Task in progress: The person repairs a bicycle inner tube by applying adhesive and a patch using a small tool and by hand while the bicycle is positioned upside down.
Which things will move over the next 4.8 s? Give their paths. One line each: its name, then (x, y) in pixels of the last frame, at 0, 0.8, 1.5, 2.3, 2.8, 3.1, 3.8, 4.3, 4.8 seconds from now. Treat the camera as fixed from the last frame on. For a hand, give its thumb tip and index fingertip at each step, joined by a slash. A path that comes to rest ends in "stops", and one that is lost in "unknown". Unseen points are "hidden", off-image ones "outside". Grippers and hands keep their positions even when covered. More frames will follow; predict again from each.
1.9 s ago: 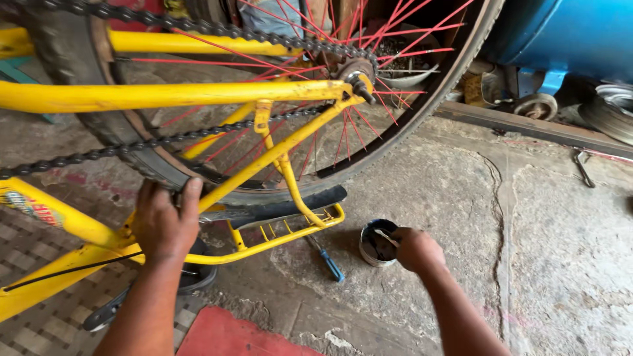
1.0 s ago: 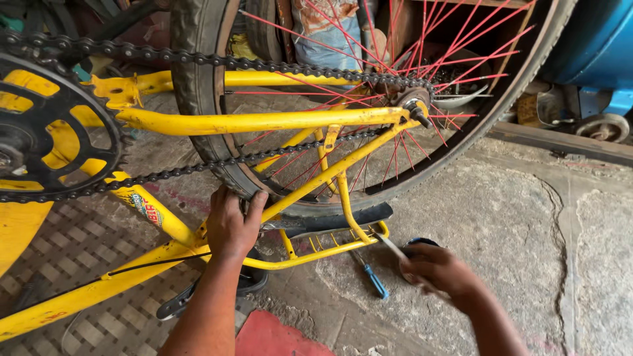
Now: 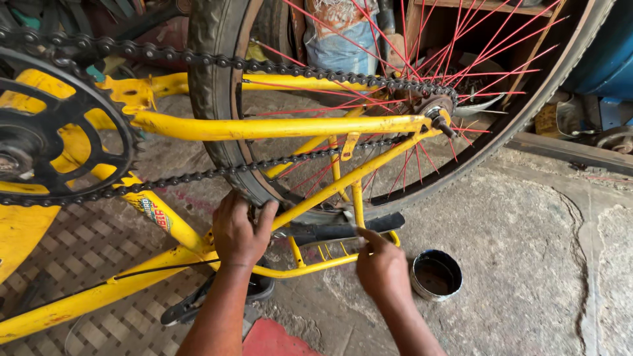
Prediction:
white toothbrush: (356, 227) (349, 227) (331, 225) (334, 250) (336, 224) (339, 217) (341, 224) (347, 241) (338, 225)
right hand: (357, 242)/(356, 225) (358, 243)/(353, 225) (335, 234)/(332, 214) (336, 240)/(335, 226) (339, 236)/(337, 216) (344, 226)/(336, 212) (353, 234)/(342, 217) (347, 246)/(344, 227) (343, 235)/(339, 218)

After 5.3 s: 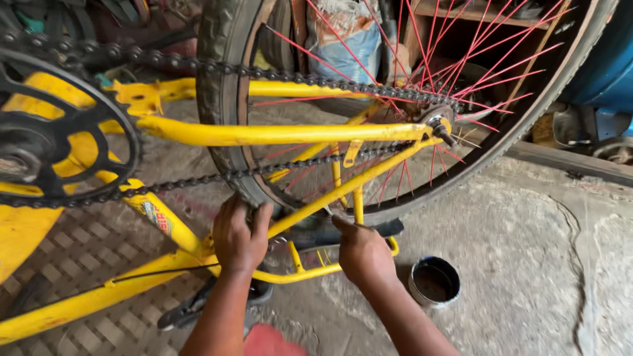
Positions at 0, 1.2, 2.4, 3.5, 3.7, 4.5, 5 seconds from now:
white toothbrush: (334, 220) (340, 217) (343, 223) (343, 222) (344, 250) (344, 234) (330, 220)
bicycle wheel with red spokes: (418, 112) (423, 111) (406, 108) (400, 110) (403, 110) (396, 107) (391, 110)
right hand: (348, 229)/(338, 212) (354, 238)/(342, 219) (357, 247)/(348, 226) (349, 240)/(346, 220) (339, 238)/(336, 222) (348, 244)/(341, 226) (340, 236)/(328, 215)

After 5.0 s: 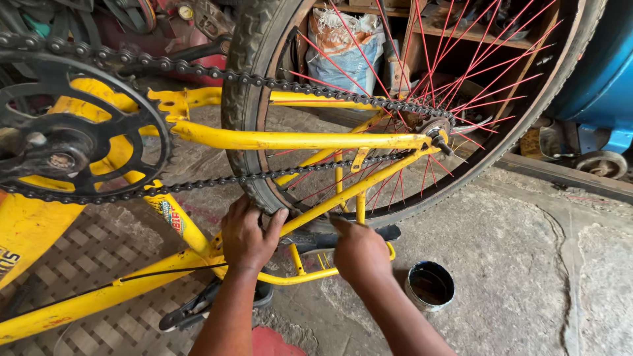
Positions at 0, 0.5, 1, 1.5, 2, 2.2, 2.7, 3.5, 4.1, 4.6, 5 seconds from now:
white toothbrush: (335, 222) (344, 249) (368, 254) (529, 183) (519, 199) (477, 225) (438, 278) (455, 286) (497, 6) outside outside
bicycle wheel with red spokes: (418, 124) (420, 124) (386, 156) (442, 115) stops
left hand: (285, 211)/(268, 198) (284, 213)/(266, 198) (271, 255)/(247, 229) (405, 191)/(383, 181) (538, 118)/(492, 95) outside/(601, 32) outside/(626, 83) (627, 30)/(585, 19) outside outside outside
right hand: (345, 237)/(333, 217) (341, 250)/(338, 232) (382, 262)/(371, 243) (558, 202)/(551, 183) (550, 209)/(531, 197) (509, 229)/(486, 221) (450, 285)/(447, 286) (468, 302)/(458, 290) (516, 53)/(508, 21) outside (478, 1)/(466, 3)

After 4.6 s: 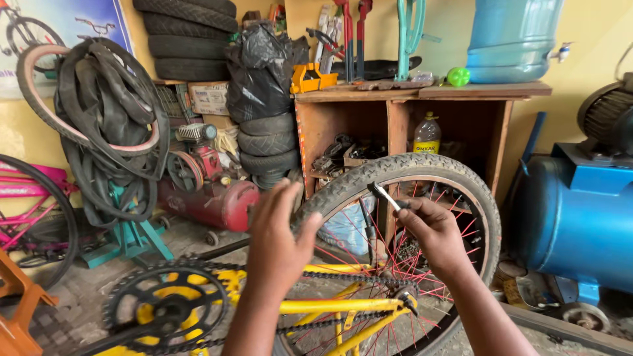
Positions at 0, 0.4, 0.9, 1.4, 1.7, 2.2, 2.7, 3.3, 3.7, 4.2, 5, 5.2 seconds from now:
white toothbrush: (395, 205) (402, 204) (390, 207) (388, 207) (385, 210) (395, 208) (378, 212) (374, 214) (365, 217) (373, 211) (386, 207) (374, 208)
left hand: (317, 214)/(297, 186) (312, 209)/(304, 185) (314, 213)/(310, 189) (319, 216)/(308, 189) (315, 216)/(306, 191) (316, 217)/(312, 188) (314, 218)/(311, 192) (314, 216)/(312, 191) (315, 220)/(307, 193) (318, 222)/(306, 203) (315, 228)/(303, 202) (320, 221)/(303, 199)
right hand: (403, 214)/(399, 208) (410, 212)/(406, 211) (397, 217)/(394, 216) (393, 217)/(390, 216) (393, 217)/(390, 215) (392, 220)/(389, 217) (383, 223)/(381, 218) (381, 223)/(380, 215) (376, 226)/(374, 219) (377, 223)/(377, 217) (398, 206)/(393, 201) (383, 212)/(374, 206)

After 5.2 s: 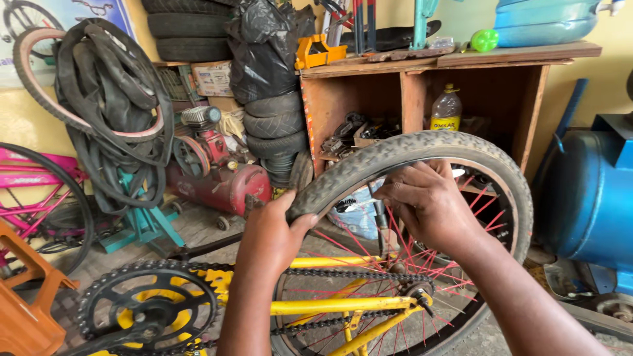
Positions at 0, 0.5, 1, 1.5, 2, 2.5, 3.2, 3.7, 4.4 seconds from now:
white toothbrush: (378, 201) (393, 182) (404, 177) (408, 179) (410, 187) (414, 182) (407, 196) (393, 194) (390, 195)
left hand: (314, 216)/(295, 190) (314, 211)/(296, 191) (312, 211)/(295, 190) (310, 211)/(295, 190) (310, 211)/(294, 190) (310, 209)/(294, 188) (322, 208)/(302, 180) (315, 206)/(305, 175) (314, 205)/(303, 172)
right hand: (390, 205)/(379, 199) (402, 186)/(395, 183) (412, 181)/(406, 173) (419, 181)/(412, 173) (420, 191)/(415, 180) (419, 189)/(415, 182) (416, 213)/(416, 197) (400, 201)/(398, 194) (400, 199)/(395, 192)

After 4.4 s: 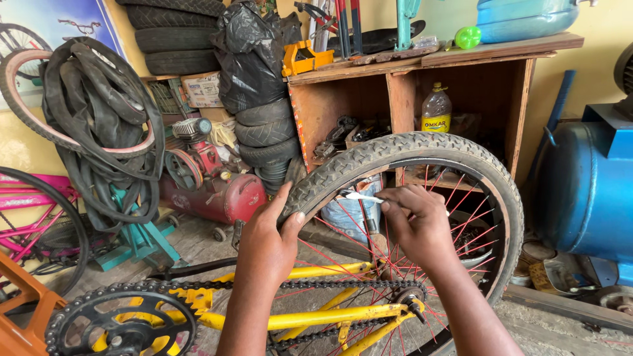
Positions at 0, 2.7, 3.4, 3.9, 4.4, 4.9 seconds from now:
white toothbrush: (377, 200) outside (485, 240) (497, 175) (387, 198) (359, 215)
bicycle wheel with red spokes: (396, 283) (397, 284) (381, 274) (385, 287) (392, 286) (400, 283)
left hand: (300, 215)/(288, 181) (375, 208)/(352, 183) (318, 237)/(278, 188) (324, 238)/(283, 194) (303, 223)/(288, 185) (295, 221)/(290, 188)
right hand: (387, 204)/(382, 196) outside (495, 237)/(482, 243) (505, 185)/(499, 196) (397, 215)/(397, 209) (366, 228)/(366, 217)

